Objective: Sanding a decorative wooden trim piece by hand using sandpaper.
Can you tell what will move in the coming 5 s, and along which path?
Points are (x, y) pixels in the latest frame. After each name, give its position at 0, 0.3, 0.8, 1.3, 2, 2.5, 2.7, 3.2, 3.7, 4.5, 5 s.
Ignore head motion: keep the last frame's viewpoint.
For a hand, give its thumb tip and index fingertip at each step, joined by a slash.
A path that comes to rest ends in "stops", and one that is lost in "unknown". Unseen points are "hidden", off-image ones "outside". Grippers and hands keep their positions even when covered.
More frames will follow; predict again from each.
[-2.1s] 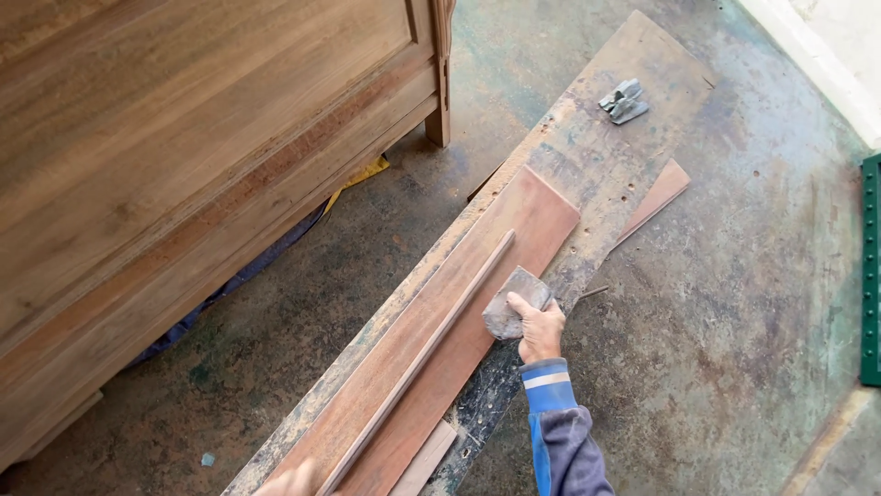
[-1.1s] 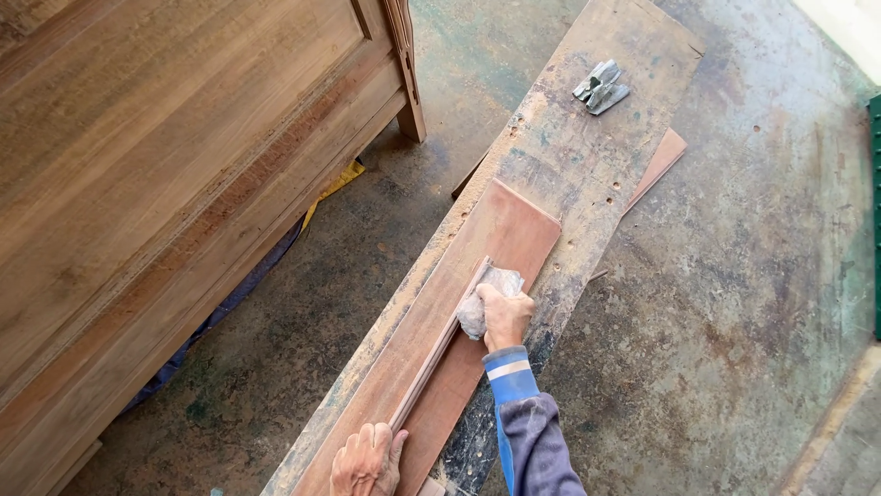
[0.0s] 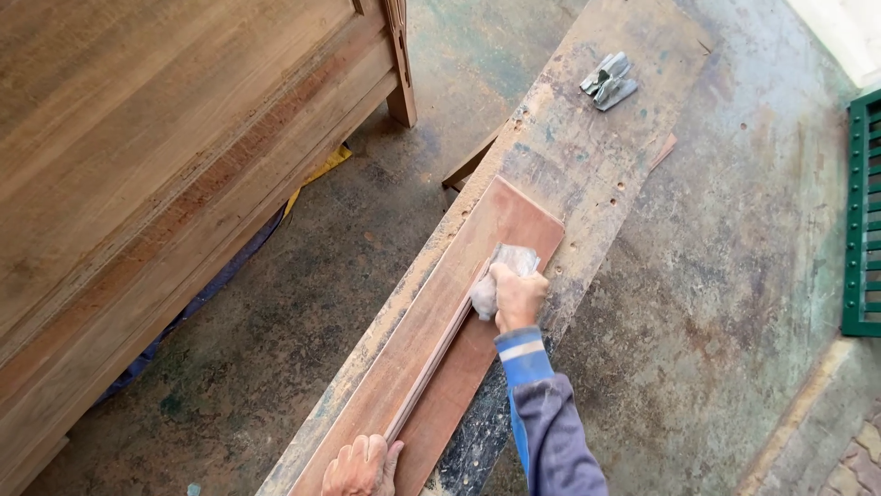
folded gray sandpaper: (502, 280) (502, 279) (496, 293) (491, 303) (499, 285) (470, 332) (480, 317) (466, 348) (447, 383) (448, 378) (448, 375)
long grooved wooden trim strip: (417, 390) (416, 391) (418, 391) (415, 389) (413, 389) (406, 406) (402, 417) (397, 428) (399, 428) (401, 421) (400, 420)
right hand: (495, 274)/(497, 275) (494, 278)/(495, 278) (490, 283)/(494, 280) (489, 283)/(492, 284) (489, 275)/(495, 271) (468, 317)/(474, 318) (472, 309)/(476, 313) (455, 346)/(462, 339) (441, 373)/(448, 366) (445, 359)/(450, 353) (447, 358)/(453, 349)

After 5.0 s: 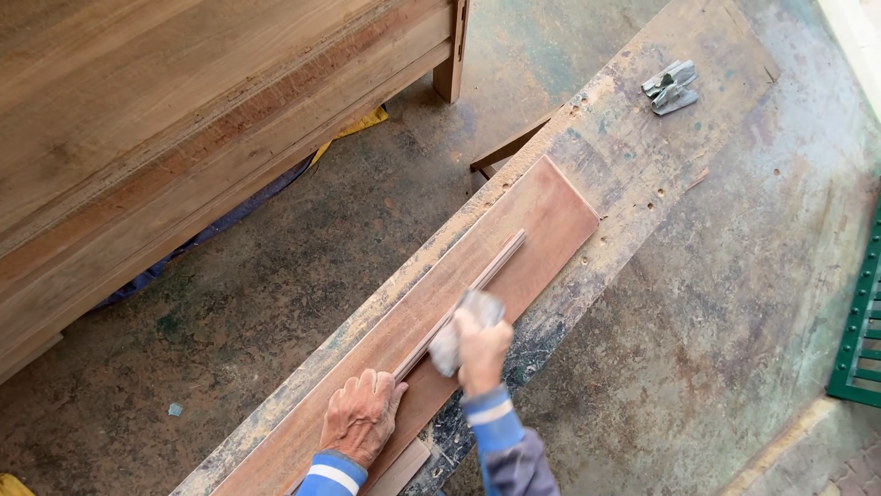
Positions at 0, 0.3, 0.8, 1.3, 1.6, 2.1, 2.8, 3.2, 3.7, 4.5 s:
folded gray sandpaper: (464, 329) (504, 284) (497, 302) (492, 306) (533, 256) (473, 307) (485, 304) (356, 417) (347, 420) (475, 290)
long grooved wooden trim strip: (409, 364) (409, 365) (410, 365) (408, 366) (409, 363) (406, 367) (355, 422) (320, 455) (320, 457) (332, 441)
left hand: (405, 390)/(385, 390) (405, 391)/(385, 391) (404, 392)/(386, 390) (404, 393)/(386, 386) (405, 393)/(386, 387) (405, 391)/(383, 390) outside outside outside outside
right hand: (466, 313)/(473, 306) (497, 273)/(504, 270) (491, 285)/(498, 280) (491, 285)/(498, 279) (525, 246)/(531, 244) (472, 290)/(484, 282) (489, 291)/(497, 291) (355, 424)/(355, 401) (356, 423)/(342, 404) (448, 314)/(451, 291)

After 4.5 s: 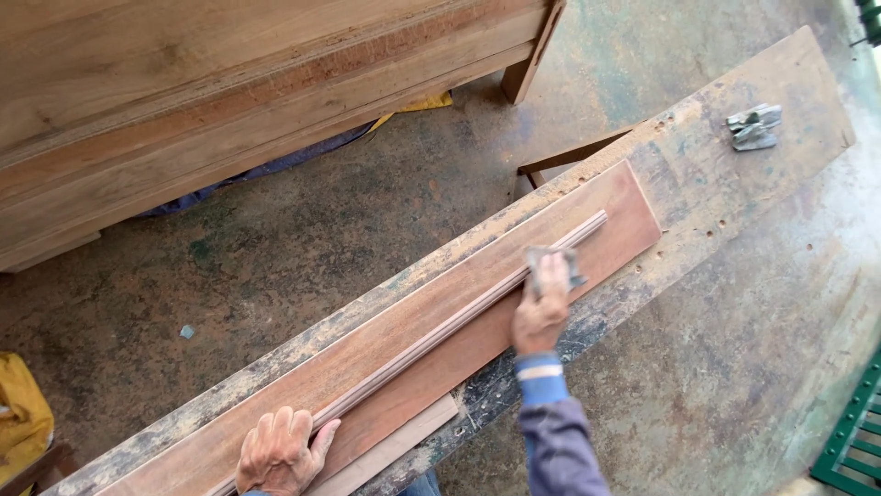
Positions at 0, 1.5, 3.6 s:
folded gray sandpaper: (553, 269) (537, 279) (564, 266)
long grooved wooden trim strip: (379, 378) (355, 402) (408, 363)
left hand: (336, 427)/(305, 431) (338, 429)/(305, 440) (333, 444)/(300, 450)
right hand: (522, 285)/(529, 265) (501, 293)/(501, 277) (545, 272)/(544, 261)

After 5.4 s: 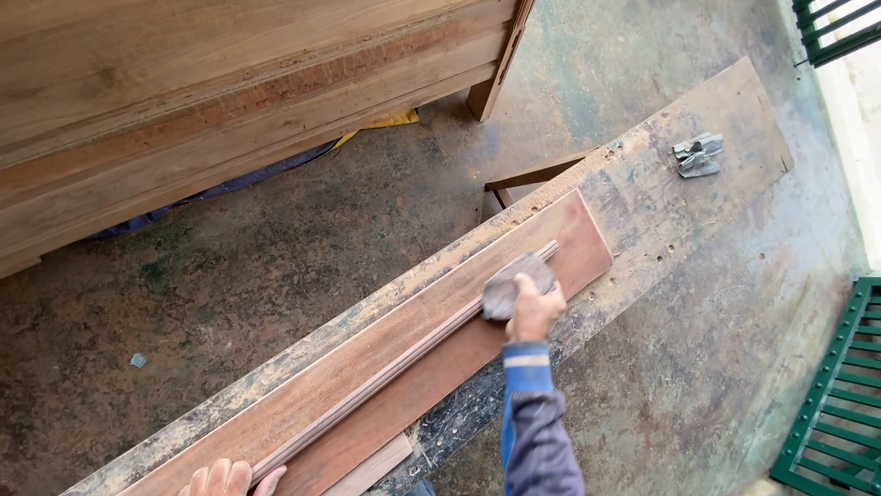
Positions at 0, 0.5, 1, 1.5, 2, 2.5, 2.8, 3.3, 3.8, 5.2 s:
folded gray sandpaper: (516, 287) (543, 273) (545, 267) (477, 319) (421, 358) (399, 378) (298, 456) (432, 352) (525, 272) (385, 382)
long grooved wooden trim strip: hidden hidden (373, 392) (318, 432) (282, 449) (273, 457) (273, 454) (303, 438) (341, 409) (276, 456)
right hand: (520, 279)/(531, 269) (542, 265)/(552, 258) (539, 261)/(549, 252) (476, 309)/(488, 297) (416, 351)/(429, 341) (401, 368)/(411, 369) (314, 432)/(323, 433) (425, 366)/(418, 343) (497, 286)/(498, 267) (399, 399)/(370, 380)

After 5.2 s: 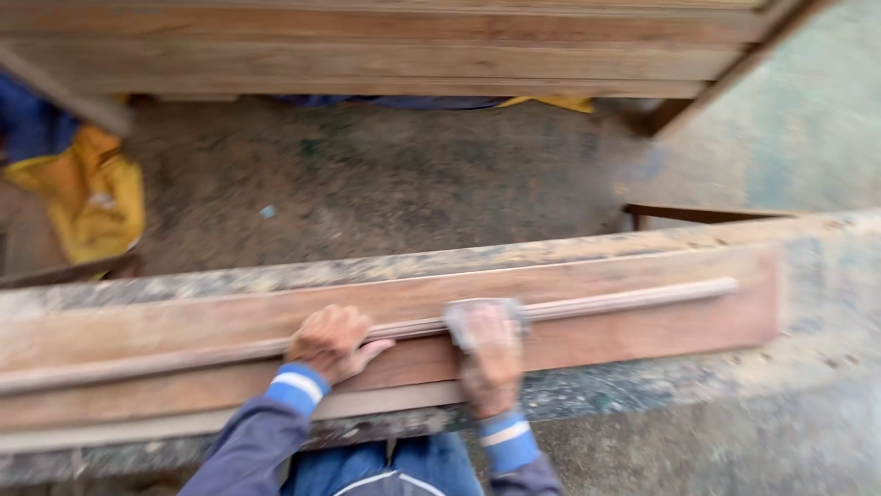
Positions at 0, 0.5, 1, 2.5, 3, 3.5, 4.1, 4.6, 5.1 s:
folded gray sandpaper: (483, 321) (519, 312) (380, 333) (305, 366) (291, 364) (266, 369) (328, 358) stops
long grooved wooden trim strip: (365, 335) (282, 347) (223, 350) (170, 364) (169, 364) (174, 362) (170, 361) (193, 360) (227, 354)
left hand: (388, 345)/(357, 332) (262, 355)/(224, 355) (250, 364)/(207, 352) (249, 370)/(213, 351) (247, 368)/(211, 352) (249, 367)/(217, 351) (248, 366)/(213, 352) (247, 365)/(210, 350) (246, 365)/(201, 356)
right hand: (486, 342)/(473, 312) (497, 329)/(486, 309) (383, 362)/(346, 339) (309, 351)/(295, 336) (295, 348)/(293, 340) (274, 354)/(270, 348) (331, 352)/(327, 346) (344, 347)/(338, 340) (344, 351)/(341, 337)

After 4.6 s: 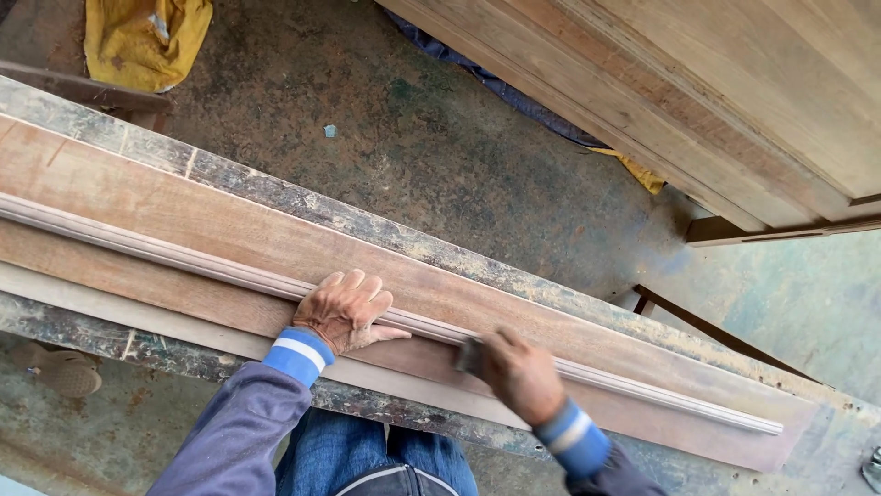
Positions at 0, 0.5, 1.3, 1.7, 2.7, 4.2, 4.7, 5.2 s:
folded gray sandpaper: (474, 355) (473, 353) (554, 376) (509, 337) (452, 300) (388, 321) (423, 326) (438, 334)
long grooved wooden trim strip: (355, 307) (392, 316) (391, 314) (378, 310) (340, 299) (301, 293) (299, 288) (303, 295)
left hand: (404, 333)/(374, 305) (404, 333)/(371, 309) (398, 330)/(368, 306) (393, 329)/(360, 306) (387, 325)/(354, 298) (380, 313)/(358, 300) (376, 327)/(351, 295) (375, 327)/(349, 295)
right hand: (487, 351)/(484, 341) (487, 355)/(489, 341) (555, 367)/(554, 359) (496, 337)/(516, 292) (463, 322)/(462, 292) (423, 325)/(411, 314) (462, 334)/(445, 325) (466, 336)/(451, 327)

